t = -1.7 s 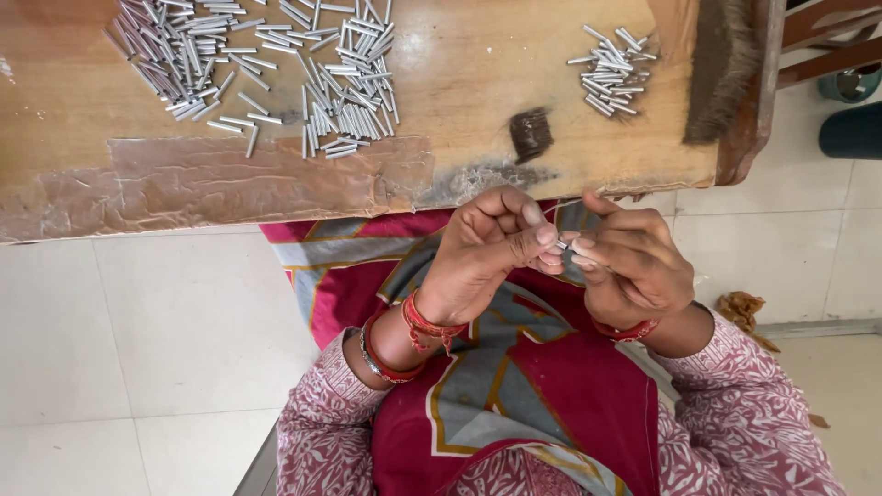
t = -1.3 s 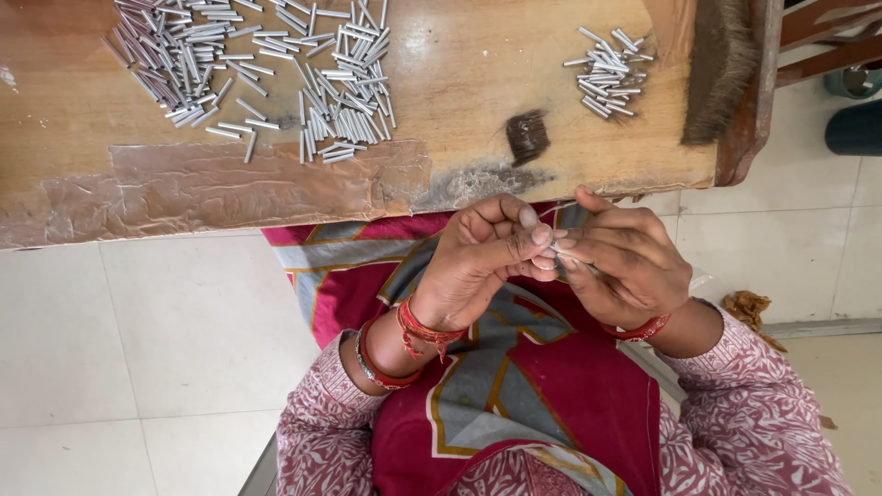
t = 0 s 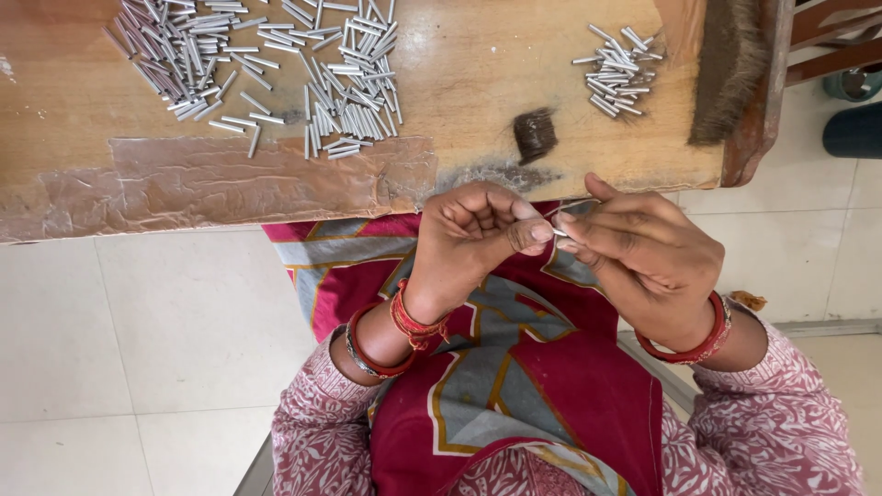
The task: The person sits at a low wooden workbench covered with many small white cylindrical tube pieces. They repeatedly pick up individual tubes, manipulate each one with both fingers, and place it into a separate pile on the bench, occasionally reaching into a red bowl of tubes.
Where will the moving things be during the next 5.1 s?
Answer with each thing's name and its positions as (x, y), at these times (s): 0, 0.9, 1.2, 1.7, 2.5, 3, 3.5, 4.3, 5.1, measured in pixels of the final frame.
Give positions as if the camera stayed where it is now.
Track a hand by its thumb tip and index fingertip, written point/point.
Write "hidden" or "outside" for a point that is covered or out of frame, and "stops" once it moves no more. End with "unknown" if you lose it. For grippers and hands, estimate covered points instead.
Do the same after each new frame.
dark brown bristle bundle: (535, 135) (537, 151) (546, 168) (552, 173) (543, 173) (540, 150) (539, 158) (534, 157) (543, 162)
left hand: (534, 228)/(530, 216) (519, 213)/(498, 134) (511, 220)/(493, 138) (521, 201)/(509, 126) (541, 185)/(545, 169) (536, 175)/(535, 129) (506, 201)/(500, 126) (534, 166)/(540, 139) (541, 183)/(550, 122)
right hand: (575, 238)/(568, 217) (541, 185)/(527, 126) (549, 192)/(549, 137) (644, 223)/(609, 116) (565, 188)/(565, 173) (579, 199)/(589, 190) (597, 213)/(600, 115) (594, 199)/(557, 193) (565, 209)/(559, 204)

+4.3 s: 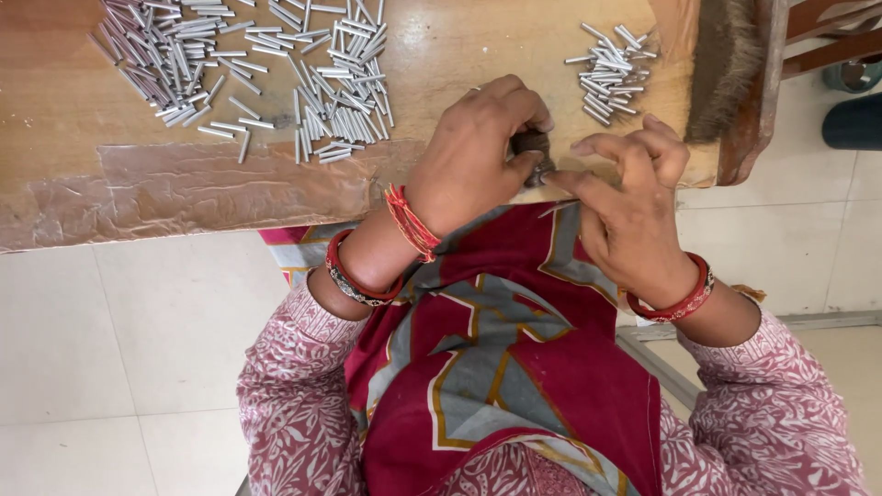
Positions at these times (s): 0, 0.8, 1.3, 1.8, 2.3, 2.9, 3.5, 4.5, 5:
dark brown bristle bundle: (531, 146) (540, 151) (525, 125) stops
small silver-white tube: hidden hidden hidden hidden hidden hidden (527, 237) (547, 212) (552, 217)
left hand: (530, 155)/(537, 127) (538, 173)/(547, 109) (521, 145)/(510, 99) (528, 219)/(522, 199) (542, 222)/(538, 222) (382, 165)/(374, 166) (516, 226)/(523, 206) (524, 206)/(515, 195) (524, 212)/(519, 200)
right hand: (591, 189)/(553, 183) (562, 199)/(556, 194) (562, 200)/(545, 185) (552, 221)/(550, 205) (557, 235)/(558, 209) (574, 212)/(565, 205) (569, 229)/(567, 221) (562, 217)/(556, 205) (554, 230)/(560, 183)

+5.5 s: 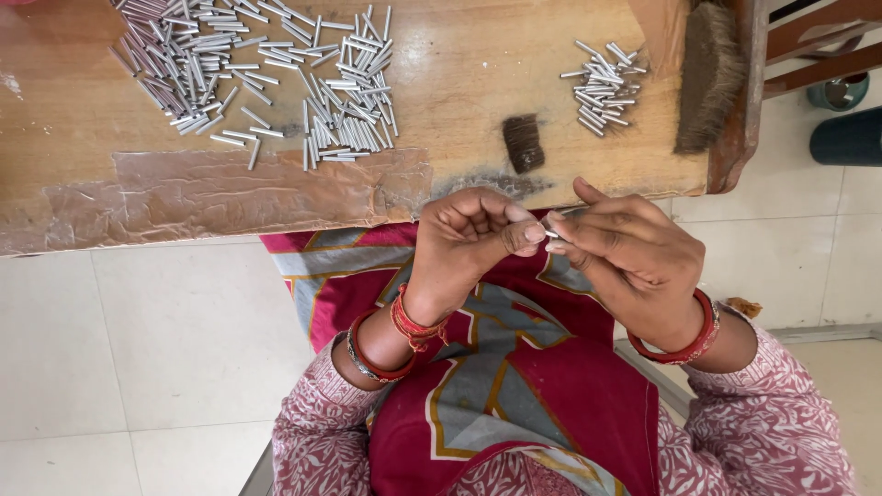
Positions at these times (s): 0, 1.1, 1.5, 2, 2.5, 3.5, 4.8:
dark brown bristle bundle: (522, 143) (525, 163) (531, 165) (518, 137) stops
small silver-white tube: (551, 234) (577, 152) stops
left hand: (527, 230)/(524, 219) (525, 175)/(526, 122) (528, 185)/(532, 126) (523, 161)/(513, 112) (508, 220)/(496, 198) (528, 247)/(528, 250) (524, 230)/(523, 222)
right hand: (567, 244)/(556, 219) (551, 212)/(544, 204) (551, 208)/(546, 204) (544, 216)/(542, 200) (536, 231)/(538, 214) (552, 249)/(538, 235) (569, 248)/(569, 237)

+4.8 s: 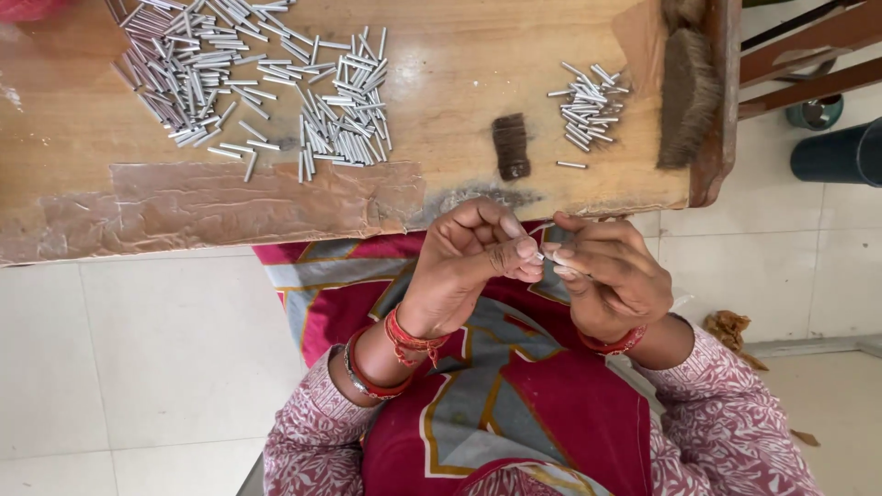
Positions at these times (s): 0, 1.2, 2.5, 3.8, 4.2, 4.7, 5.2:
dark brown bristle bundle: (511, 146) (511, 146) (511, 146) (519, 173) (523, 173) (509, 152) (512, 153)
left hand: (517, 242)/(516, 234) (510, 242)/(507, 231) (524, 256)/(519, 248) (516, 188)/(524, 131) (521, 190)/(522, 134) (509, 173)/(495, 132) (520, 243)/(513, 228)
right hand: (561, 259)/(561, 248) (541, 246)/(535, 228) (561, 263)/(543, 242) (539, 213)/(539, 206) (539, 219)/(538, 211) (546, 227)/(532, 215) (540, 251)/(539, 232)

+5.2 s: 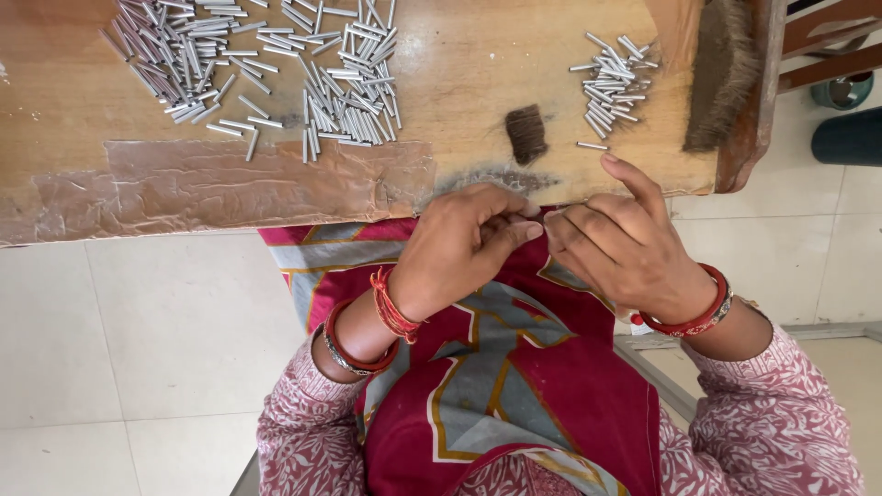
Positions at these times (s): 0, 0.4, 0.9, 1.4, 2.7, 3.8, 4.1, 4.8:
left hand: (532, 231)/(525, 213) (542, 233)/(541, 236) (467, 203)/(464, 193) (395, 160)/(387, 146) (527, 219)/(523, 207) (538, 232)/(535, 224) (527, 154)/(522, 123) (535, 167)/(534, 122)
right hand: (552, 238)/(553, 218) (555, 247)/(555, 212) (573, 223)/(559, 215) (574, 230)/(559, 217) (568, 228)/(562, 212) (568, 241)/(560, 220) (606, 161)/(610, 139) (556, 201)/(550, 189)

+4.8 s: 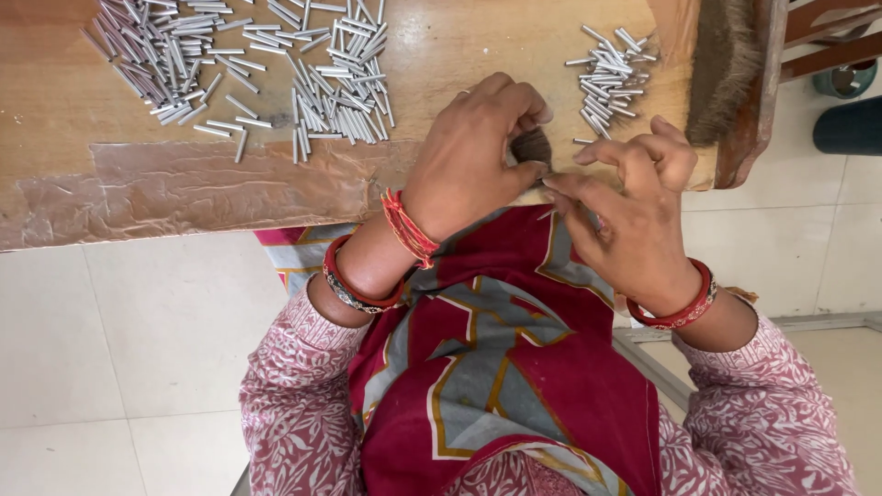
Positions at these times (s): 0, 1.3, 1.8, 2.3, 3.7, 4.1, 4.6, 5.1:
dark brown bristle bundle: (531, 147) (526, 113) stops
left hand: (537, 165)/(536, 119) (488, 188)/(475, 164) (531, 224)/(530, 216) (507, 215)/(516, 210) (483, 147)/(469, 144) (486, 154)/(472, 148) (484, 152)/(468, 143) (458, 132)/(446, 128)
right hand: (558, 199)/(552, 187) (552, 212)/(551, 201) (556, 231)/(558, 222) (554, 231)/(546, 212) (592, 131)/(599, 115) (592, 142)/(601, 126) (590, 137)/(601, 122) (578, 137)/(591, 119)

